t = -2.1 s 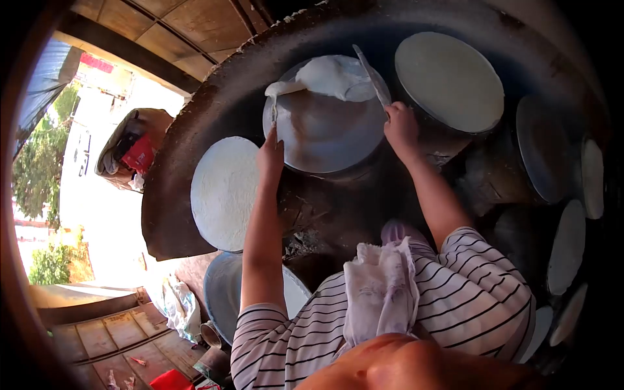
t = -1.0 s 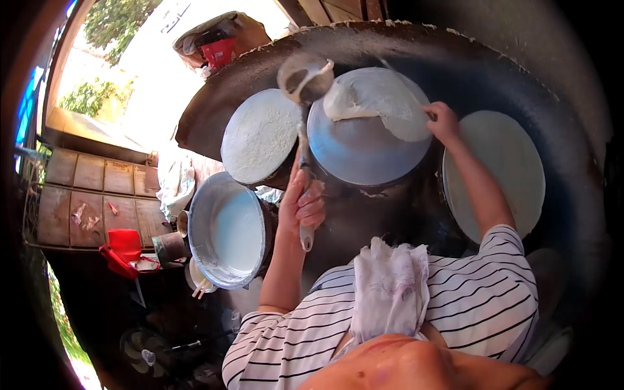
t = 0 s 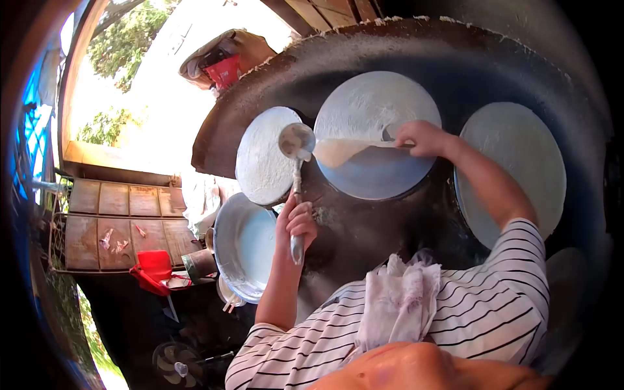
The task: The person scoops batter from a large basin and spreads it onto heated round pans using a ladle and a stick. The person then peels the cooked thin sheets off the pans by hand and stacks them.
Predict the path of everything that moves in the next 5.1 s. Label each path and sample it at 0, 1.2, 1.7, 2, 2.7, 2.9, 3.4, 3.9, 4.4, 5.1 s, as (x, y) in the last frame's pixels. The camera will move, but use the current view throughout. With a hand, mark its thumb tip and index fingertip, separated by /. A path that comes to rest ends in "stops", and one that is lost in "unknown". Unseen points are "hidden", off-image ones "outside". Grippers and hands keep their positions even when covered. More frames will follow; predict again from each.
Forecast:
metal ladle: (296, 177) (233, 221) (246, 228) (278, 219) (342, 179) (329, 176) (337, 212) (310, 271) outside (556, 336)
long flat wooden stick: (369, 143) (336, 211) (366, 217) (367, 191) (421, 173) (401, 184) (350, 178) (364, 258) (499, 382) (538, 360)
left hand: (291, 190)/(288, 212) (234, 225)/(231, 240) (245, 234)/(239, 249) (276, 226)/(266, 244) (333, 180)/(324, 194) (326, 178)/(315, 196) (335, 208)/(325, 225) (304, 280)/(309, 271) outside (549, 341)/(560, 331)
right hand: (414, 146)/(401, 141) (330, 225)/(337, 219) (364, 242)/(371, 231) (376, 223)/(380, 211) (432, 210)/(436, 197) (420, 212)/(423, 199) (375, 226)/(382, 213) (386, 283)/(393, 271) (479, 380)/(487, 381) (504, 367)/(514, 366)

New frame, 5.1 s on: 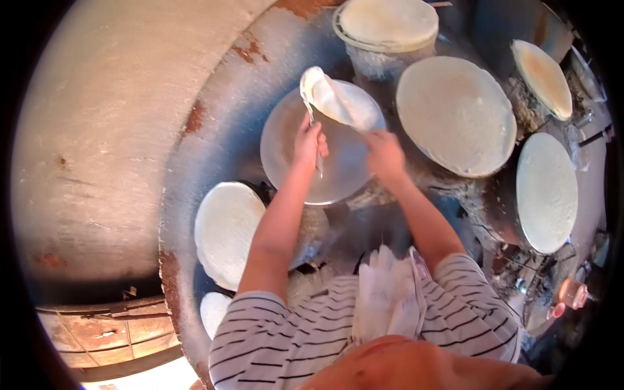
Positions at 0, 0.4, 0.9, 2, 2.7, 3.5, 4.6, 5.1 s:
metal ladle: (311, 115) (291, 115) (266, 145) (270, 165) (224, 206) (311, 203) (229, 277) (307, 221)
long flat wooden stick: (349, 110) (360, 107) (323, 106) (320, 129) (325, 138) (347, 141) (363, 187) (372, 140)
left hand: (316, 123)/(309, 111) (295, 146)/(288, 128) (272, 161)/(270, 149) (291, 199)/(290, 185) (236, 226)/(254, 243) (314, 229)/(310, 214) (247, 303)/(238, 279) (273, 246)/(288, 228)
right hand: (381, 154)/(373, 138) (380, 152)/(372, 138) (361, 142)/(350, 133) (363, 113)/(354, 112) (353, 112)/(343, 114) (402, 111)/(391, 110) (385, 218)/(381, 209) (392, 161)/(385, 152)

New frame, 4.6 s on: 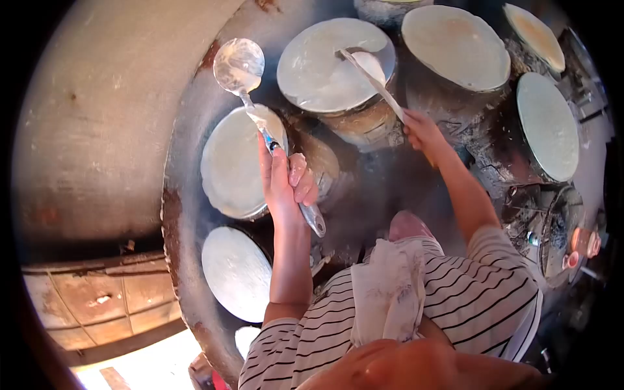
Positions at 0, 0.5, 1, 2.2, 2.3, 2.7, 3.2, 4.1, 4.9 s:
metal ladle: (257, 119) (349, 34) (341, 22) (311, 30) (328, 27) outside (443, 12) (367, 364) (356, 360)
long flat wooden stick: (379, 89) (383, 55) (377, 50) (369, 109) (428, 85) (479, 36) (481, 41) (337, 326) (250, 302)
thin round cooked sheet: (248, 341) (248, 341) (248, 341) (248, 341) (248, 341) (248, 341) (248, 341) (248, 341) (265, 364)
left hand: (274, 151)/(265, 129) (319, 52)/(331, 45) (327, 35)/(331, 41) (305, 39)/(302, 52) (318, 32)/(314, 45) outside/(421, 6) (441, 29)/(451, 40) (359, 365)/(359, 363) (267, 379)/(265, 383)
right hand: (402, 117)/(396, 112) (402, 72)/(395, 66) (410, 72)/(405, 62) (403, 120)/(400, 112) (456, 117)/(454, 113) (501, 65)/(498, 57) (503, 66)/(498, 58) (345, 308)/(338, 305) (257, 292)/(258, 285)

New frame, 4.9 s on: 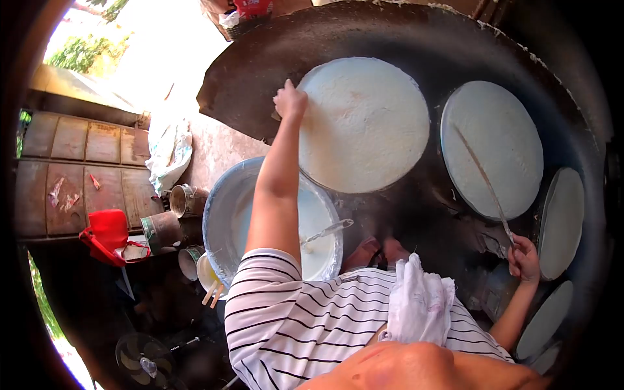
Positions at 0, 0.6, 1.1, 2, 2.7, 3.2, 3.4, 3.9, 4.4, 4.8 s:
long flat wooden stick: (488, 187) (504, 108) hidden (589, 267) (568, 305) (537, 314) (540, 316) (569, 282) hidden outside
thin round cooked sheet: (361, 124) (417, 138) (561, 223) (577, 242) (571, 223) (568, 232) (574, 235) (558, 250) (519, 366) (485, 384)
thin round cooked sheet: (562, 223) (562, 223) (562, 223) (562, 223) (562, 223) (562, 223) (564, 226) (547, 234) (515, 352) (482, 374)
left hand: (303, 92)/(290, 83) (313, 136)/(310, 129) (602, 188)/(599, 182) (594, 212)/(595, 209) (598, 191)/(598, 182) (542, 257)/(551, 254) (561, 249)/(563, 247) (531, 283)/(536, 282) (554, 328)/(555, 325) (517, 374)/(520, 368)
right hand: (517, 253)/(512, 235) (472, 154)/(487, 138) (577, 265)/(578, 275) (570, 279)/(571, 280) (551, 316)/(552, 315) (515, 345)/(521, 342) (516, 344)/(521, 342) (562, 280)/(557, 283) outside outside

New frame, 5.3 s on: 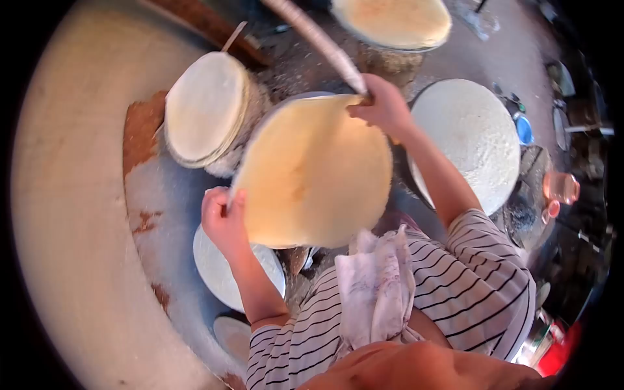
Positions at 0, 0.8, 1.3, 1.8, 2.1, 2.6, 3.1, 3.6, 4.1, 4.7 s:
long flat wooden stick: (324, 45) outside (496, 40) (546, 115) (562, 114) (528, 38) outside (474, 23) (516, 140) (454, 198)
thin round cooked sheet: (312, 174) outside (404, 19) (404, 19) (404, 19) hidden hidden hidden hidden hidden
thin round cooked sheet: (312, 174) (402, 0) hidden hidden hidden hidden hidden hidden hidden hidden
thin round cooked sheet: (312, 175) (392, 10) hidden hidden hidden hidden hidden hidden hidden hidden
thin round cooked sheet: (466, 144) (466, 144) (466, 144) (490, 152) (523, 168) (441, 61) (393, 7) (384, 11) stops
small dark wiping rag: (522, 214) (522, 214) (522, 214) (522, 214) (522, 214) (522, 214) (522, 214) (522, 214) (523, 219) (498, 192)
left hand: (239, 189)/(232, 198) (372, 23)/(374, 19) (419, 96)/(406, 80) (462, 112)/(455, 112) (534, 183)/(527, 179) (417, 20)/(406, 17) (371, 27)/(374, 25) (494, 133)/(487, 116) (515, 196)/(521, 184) (475, 216)/(481, 198)
right hand: (355, 107)/(358, 92) (443, 10)/(441, 8) (495, 64)/(489, 59) (534, 147)/(534, 146) (551, 136)/(555, 128) (517, 52)/(527, 53) (449, 20)/(444, 15) (495, 112)/(487, 95) (527, 226)/(533, 213) (510, 192)/(515, 180)

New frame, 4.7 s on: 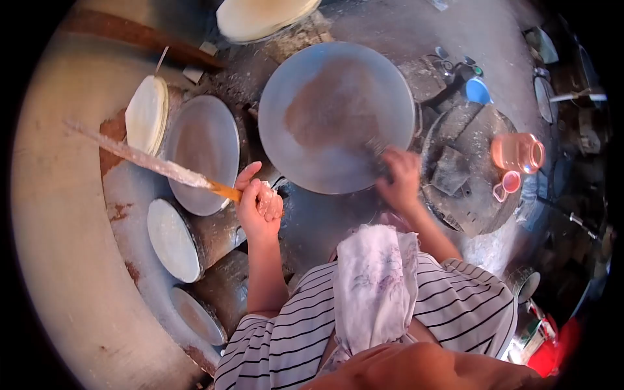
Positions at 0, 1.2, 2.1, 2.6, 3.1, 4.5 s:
long flat wooden stick: (161, 167) (135, 307) outside outside outside outside
small dark wiping rag: (380, 161) (208, 185) (186, 307) (181, 322) (261, 388) (307, 361)
left hand: (251, 183)/(256, 165) (167, 283)/(162, 276) (218, 371)/(213, 368) (231, 384)/(226, 383) outside outside
right hand: (392, 159)/(393, 142) (213, 204)/(205, 200) (187, 304)/(183, 303) (185, 325)/(183, 324) (258, 384)/(259, 389) (300, 361)/(302, 362)

